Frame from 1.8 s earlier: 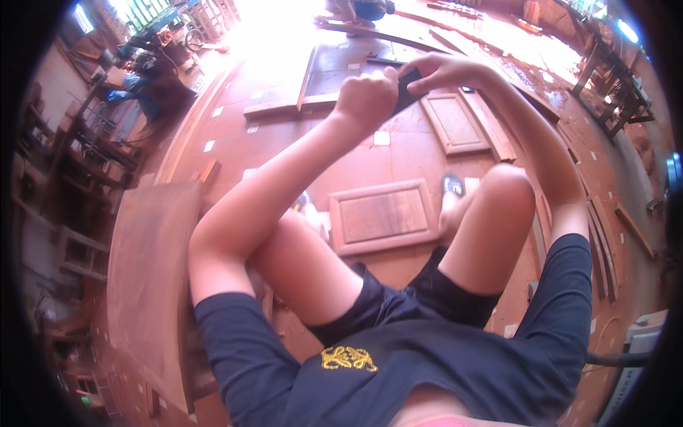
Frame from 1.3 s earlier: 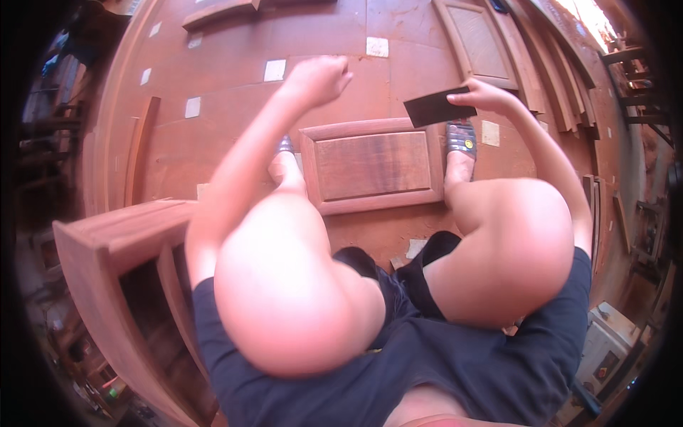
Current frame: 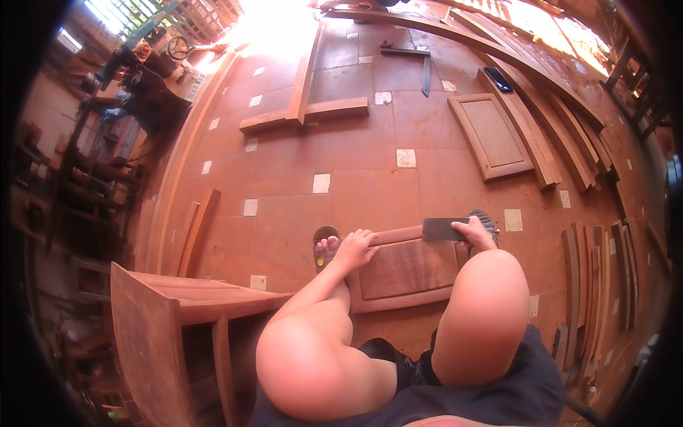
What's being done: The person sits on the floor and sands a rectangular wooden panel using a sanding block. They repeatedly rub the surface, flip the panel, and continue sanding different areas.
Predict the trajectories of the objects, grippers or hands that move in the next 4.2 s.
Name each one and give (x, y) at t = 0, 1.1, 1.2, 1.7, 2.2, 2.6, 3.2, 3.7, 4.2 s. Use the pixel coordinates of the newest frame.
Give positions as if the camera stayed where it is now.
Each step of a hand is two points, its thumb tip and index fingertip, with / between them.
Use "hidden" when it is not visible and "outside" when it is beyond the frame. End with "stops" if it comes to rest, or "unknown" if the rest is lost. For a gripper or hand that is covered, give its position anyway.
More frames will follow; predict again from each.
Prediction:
dark flat rectangular sanding plate: (447, 228) (434, 242) (431, 243) (428, 248) (441, 238) (432, 241) (448, 215) (447, 215) (464, 217)
left hand: (377, 249)/(376, 236) (381, 257)/(381, 229) (381, 256)/(377, 223) (376, 257)/(370, 216) (377, 255)/(374, 216) (376, 254)/(375, 211) (392, 237)/(393, 221) (391, 239)/(390, 219) (385, 237)/(385, 219)
right hand: (455, 224)/(454, 229) (444, 235)/(450, 241) (439, 239)/(443, 244) (433, 239)/(439, 243) (453, 225)/(461, 225) (445, 227)/(455, 228) (453, 204)/(465, 197) (453, 201)/(460, 197) (478, 198)/(482, 204)

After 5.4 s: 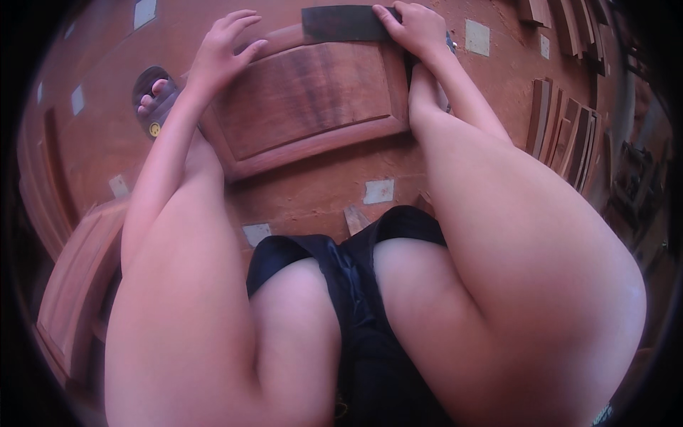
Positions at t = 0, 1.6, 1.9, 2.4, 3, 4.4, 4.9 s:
dark flat rectangular sanding plate: (350, 23) (313, 28) (320, 45) (317, 24) (336, 28) (385, 23) (599, 45)
left hand: (260, 41)/(258, 16) (269, 35)/(258, 34) (275, 49)/(266, 42) (274, 34)/(264, 26) (287, 49)/(276, 45) (243, 43)/(241, 31) (148, 49)/(155, 36)
right hand: (379, 7)/(399, 15) (354, 15)/(365, 14) (356, 34)/(367, 25) (346, 10)/(360, 6) (369, 3)/(385, 7) (426, 13)/(422, 22) (647, 108)/(635, 98)

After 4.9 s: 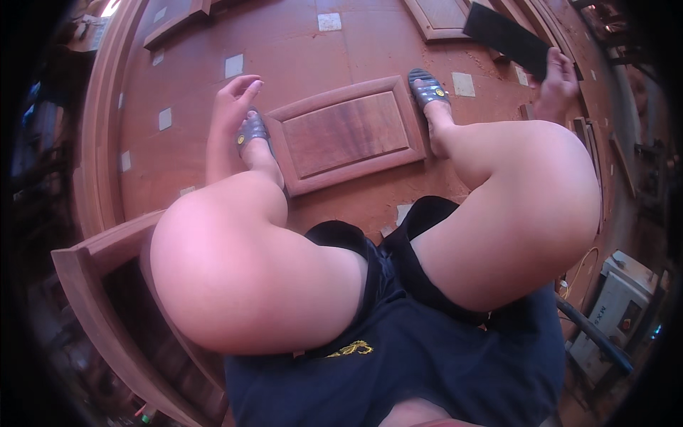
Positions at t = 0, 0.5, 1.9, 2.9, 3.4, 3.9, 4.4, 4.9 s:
dark flat rectangular sanding plate: (510, 41) hidden (384, 116) (373, 129) (337, 131) (325, 136) (330, 132) (350, 131)
left hand: (258, 82)/(261, 77) outside/(112, 415) (347, 149)/(323, 153) (374, 148)/(366, 124) (349, 149)/(336, 128) (343, 146)/(324, 136) (350, 145)/(329, 135) (368, 147)/(347, 134)

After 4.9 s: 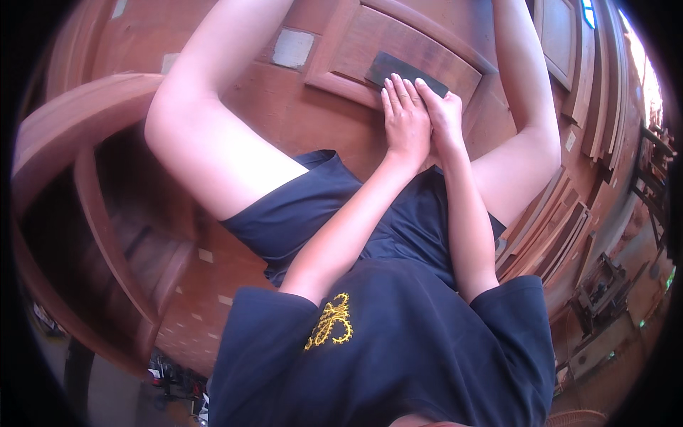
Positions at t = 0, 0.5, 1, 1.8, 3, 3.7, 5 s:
dark flat rectangular sanding plate: (407, 78) (392, 78) (391, 81) (392, 69) (388, 60) (381, 35) (384, 39)
left hand: (414, 106)/(401, 79) (407, 105)/(390, 78) (413, 109)/(389, 65) (409, 108)/(389, 60) (405, 93)/(390, 44) (381, 78)/(386, 25) (386, 75)/(386, 24)
right hand: (416, 83)/(411, 90) (404, 82)/(399, 95) (407, 79)/(401, 90) (406, 74)/(399, 84) (398, 72)/(390, 84) (387, 49)/(376, 63) (389, 52)/(378, 63)

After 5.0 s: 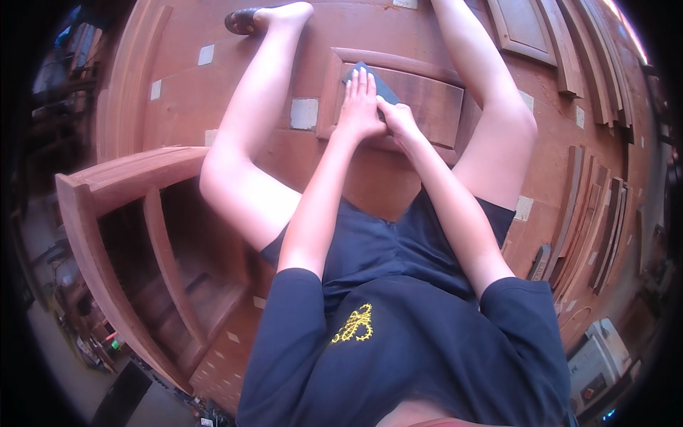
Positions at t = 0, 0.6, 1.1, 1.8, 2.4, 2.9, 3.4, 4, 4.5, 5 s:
dark flat rectangular sanding plate: (370, 89) (364, 88) (381, 104) (395, 91) (412, 124) (419, 106) (418, 115) (419, 105) (415, 136) (411, 119)
left hand: (382, 119)/(367, 76) (380, 115)/(361, 73) (386, 134)/(385, 90) (401, 124)/(409, 87) (413, 147)/(422, 113) (420, 134)/(432, 104) (419, 133)/(426, 104) (421, 127)/(431, 100) (415, 151)/(424, 121) (411, 139)/(422, 111)
right hand: (377, 98)/(373, 111) (371, 99)/(367, 114) (384, 115)/(376, 130) (399, 108)/(390, 112) (414, 130)/(402, 132) (423, 123)/(411, 120) (419, 126)/(407, 124) (418, 124)/(408, 116) (413, 147)/(403, 143) (409, 138)/(398, 137)

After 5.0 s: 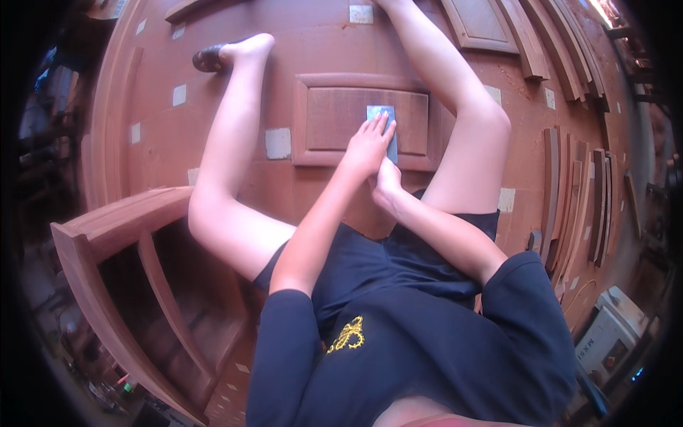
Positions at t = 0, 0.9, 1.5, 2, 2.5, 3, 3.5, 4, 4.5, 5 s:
dark flat rectangular sanding plate: (383, 132) (380, 143) (377, 152) (370, 139) (371, 151) (365, 117) (364, 126) (366, 152) (353, 122) (356, 116)
left hand: (386, 153)/(394, 124) (381, 157)/(382, 130) (377, 171)/(375, 138) (371, 157)/(368, 126) (371, 168)/(368, 134) (374, 143)/(369, 109) (370, 141)/(359, 115) (375, 165)/(356, 142) (376, 156)/(354, 123) (368, 135)/(357, 106)
right hand: (384, 152)/(374, 152) (396, 149)/(385, 149) (387, 160)/(375, 165) (378, 149)/(368, 151) (378, 158)/(367, 161) (377, 135)/(366, 137) (376, 138)/(368, 142) (379, 158)/(376, 163) (376, 144)/(373, 151) (372, 126)/(367, 133)

